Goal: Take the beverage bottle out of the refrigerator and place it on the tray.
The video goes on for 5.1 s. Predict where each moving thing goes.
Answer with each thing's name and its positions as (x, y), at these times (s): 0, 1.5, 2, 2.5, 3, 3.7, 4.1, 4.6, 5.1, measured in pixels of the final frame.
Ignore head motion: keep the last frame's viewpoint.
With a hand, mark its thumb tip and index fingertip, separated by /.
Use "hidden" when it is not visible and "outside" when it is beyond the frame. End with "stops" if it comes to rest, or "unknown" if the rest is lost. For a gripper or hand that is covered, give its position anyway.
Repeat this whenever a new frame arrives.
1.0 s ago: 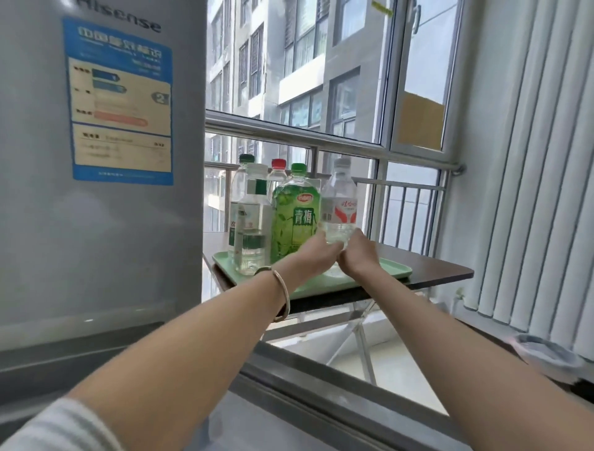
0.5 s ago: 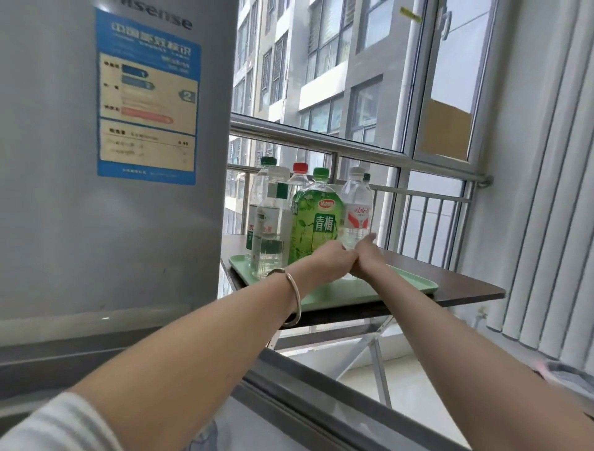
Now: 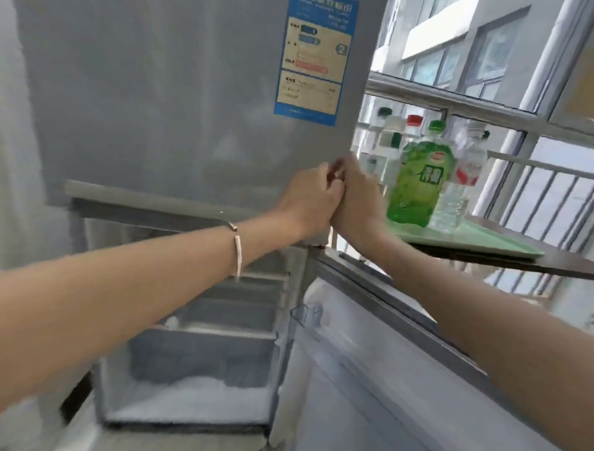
clear water bottle with red and white label: hidden hidden (270, 271) (479, 150) (394, 166) stops
green grape tea bottle: hidden (150, 290) (150, 290) (150, 290) (150, 290) (150, 290) (150, 290) (155, 294) (166, 292)
left hand: (334, 179)/(337, 182) (200, 282)/(201, 271) (321, 210)/(297, 207) (517, 85)/(493, 74) (397, 148)/(388, 127) (253, 240)/(255, 247) (165, 326)/(157, 309) (156, 323)/(129, 300) (161, 300)/(156, 269)
right hand: (330, 188)/(333, 174) (203, 336)/(225, 300) (245, 283)/(274, 259) (458, 165)/(476, 160) (379, 173)/(400, 173) (242, 267)/(247, 243) (194, 352)/(214, 318) (182, 346)/(197, 308) (187, 334)/(202, 294)

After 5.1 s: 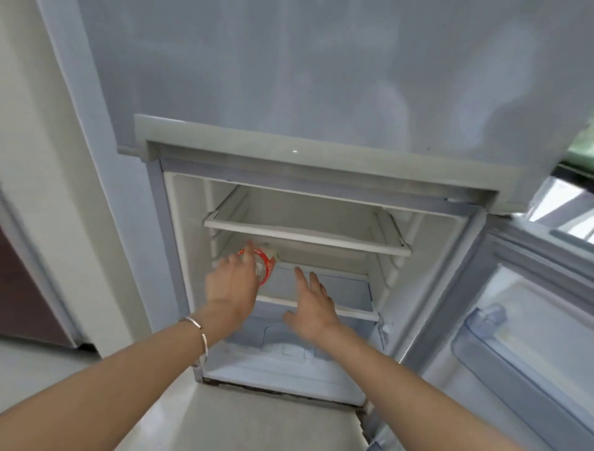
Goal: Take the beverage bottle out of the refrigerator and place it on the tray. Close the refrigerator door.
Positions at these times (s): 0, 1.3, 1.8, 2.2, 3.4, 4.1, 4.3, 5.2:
green grape tea bottle: (259, 263) hidden outside outside outside stops
gray lower refrigerator door: (515, 353) (515, 353) (515, 353) (515, 353) outside (337, 357) (318, 337) (320, 308)
right hand: (285, 313)/(298, 266) outside outside outside outside (389, 385)/(365, 299) (278, 332)/(328, 263) (253, 263)/(296, 186)

